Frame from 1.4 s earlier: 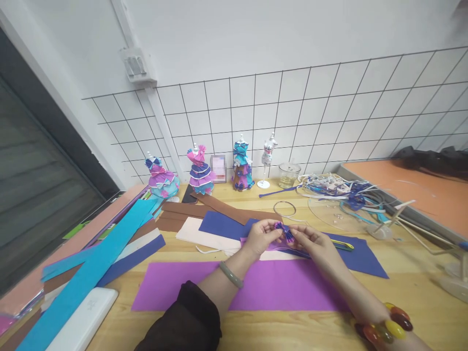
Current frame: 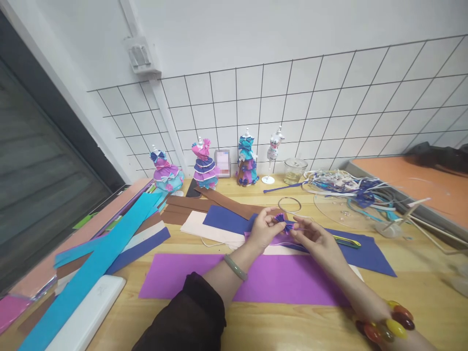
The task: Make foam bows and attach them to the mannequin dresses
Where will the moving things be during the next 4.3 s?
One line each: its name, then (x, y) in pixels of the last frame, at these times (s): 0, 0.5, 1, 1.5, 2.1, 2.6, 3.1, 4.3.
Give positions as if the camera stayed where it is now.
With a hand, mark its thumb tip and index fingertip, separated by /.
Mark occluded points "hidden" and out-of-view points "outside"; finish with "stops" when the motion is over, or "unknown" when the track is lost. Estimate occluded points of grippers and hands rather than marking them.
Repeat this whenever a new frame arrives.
left hand: (289, 224)/(277, 209) (289, 225)/(279, 211) (290, 227)/(281, 212) (288, 224)/(278, 209) (294, 228)/(290, 230) (291, 228)/(289, 228) (295, 234)/(293, 230) (293, 230)/(291, 233)
right hand: (293, 231)/(291, 218) (292, 234)/(287, 232) (293, 237)/(286, 233) (294, 237)/(290, 237) (295, 236)/(292, 234) (293, 237)/(291, 237) (297, 233)/(293, 235) (300, 230)/(295, 225)

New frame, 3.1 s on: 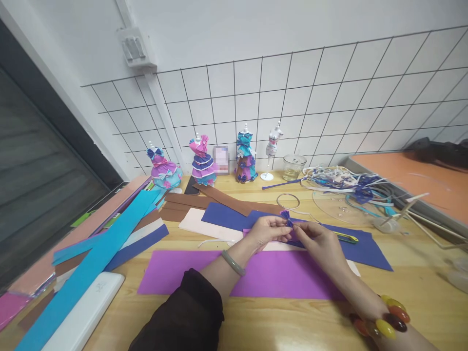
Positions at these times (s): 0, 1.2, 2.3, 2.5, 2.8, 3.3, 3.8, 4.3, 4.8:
right hand: (295, 229)/(291, 231) (297, 226)/(293, 222) (296, 226)/(293, 218) (298, 224)/(296, 216) (300, 222)/(300, 215) (294, 227)/(292, 219) (298, 224)/(296, 214) stops

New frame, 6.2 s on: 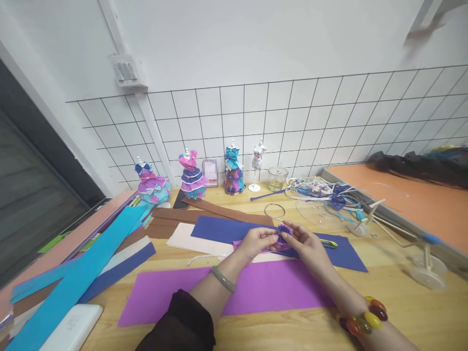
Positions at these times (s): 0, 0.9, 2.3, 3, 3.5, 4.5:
left hand: (281, 238)/(282, 236) (281, 243)/(278, 231) (278, 241)/(271, 224) stops
right hand: (283, 234)/(282, 223) (281, 236)/(279, 225) (279, 238)/(277, 227) (281, 236)/(278, 228) (279, 236)/(277, 229) (279, 238)/(276, 236)

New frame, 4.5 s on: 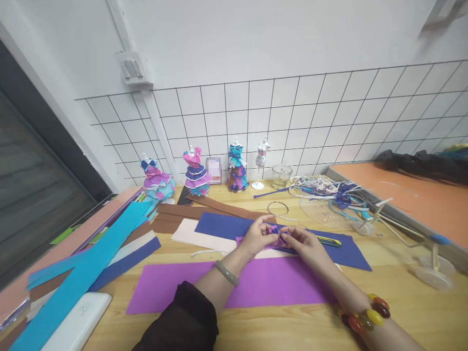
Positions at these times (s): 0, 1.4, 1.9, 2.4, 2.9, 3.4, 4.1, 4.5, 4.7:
left hand: (282, 238)/(274, 218) (281, 234)/(279, 233) (286, 239)/(283, 242) (286, 239)/(285, 237) (283, 236)/(283, 236) (280, 233)/(280, 233) (276, 228)/(278, 230) (279, 232)/(280, 232) (277, 229)/(277, 229)

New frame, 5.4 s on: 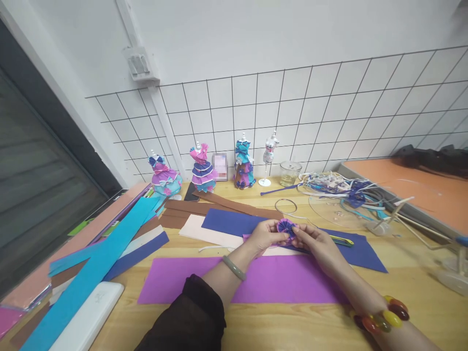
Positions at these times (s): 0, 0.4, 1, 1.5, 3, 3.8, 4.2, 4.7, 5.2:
purple and blue foam bow: (286, 230) (287, 232) (287, 229) (289, 230) (289, 230) (288, 230) (287, 229) (292, 224) (249, 201)
left hand: (292, 237)/(291, 229) (290, 232)/(291, 230) (289, 231)/(289, 228) (291, 234)/(293, 234) (290, 234)/(286, 221) (290, 233)/(283, 217) (289, 232)/(283, 218) (251, 195)/(250, 192) (207, 181)/(208, 183)
right hand: (294, 229)/(290, 233) (295, 228)/(292, 232) (291, 234)/(286, 229) (293, 232)/(289, 229) (292, 232)/(289, 232) (290, 230)/(291, 236) (290, 230)/(286, 230) (296, 227)/(293, 225) (251, 201)/(253, 205)

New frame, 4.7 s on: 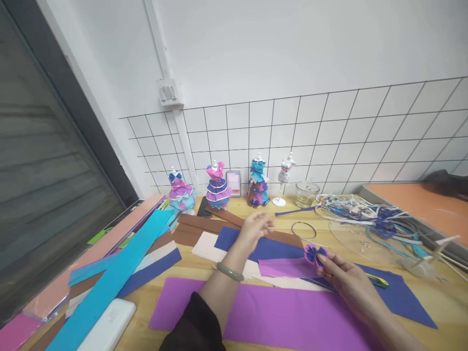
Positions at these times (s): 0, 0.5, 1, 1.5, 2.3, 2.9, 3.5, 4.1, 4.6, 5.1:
purple and blue foam bow: (315, 254) (268, 225) (223, 197) stops
left hand: (269, 218)/(267, 214) (222, 199)/(223, 201) (223, 200)/(222, 198) (222, 201)/(221, 199) (219, 198)/(221, 198) (219, 199)/(220, 199) (218, 199)/(220, 199) (219, 199)/(220, 201) (214, 199)/(222, 200) (282, 237)/(274, 236)
right hand: (320, 258)/(315, 255) (270, 225)/(272, 229) (222, 196)/(223, 199) (220, 196)/(221, 196) (220, 196)/(223, 197) (219, 196)/(223, 197) (217, 195)/(221, 198) (220, 195)/(223, 198) (239, 190)/(240, 194) unknown

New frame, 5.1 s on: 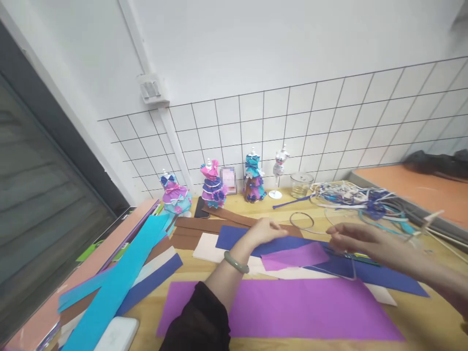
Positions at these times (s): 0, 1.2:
short purple foam strip: (295, 257) (330, 240)
left hand: (284, 231)/(276, 230) (250, 235)/(249, 229)

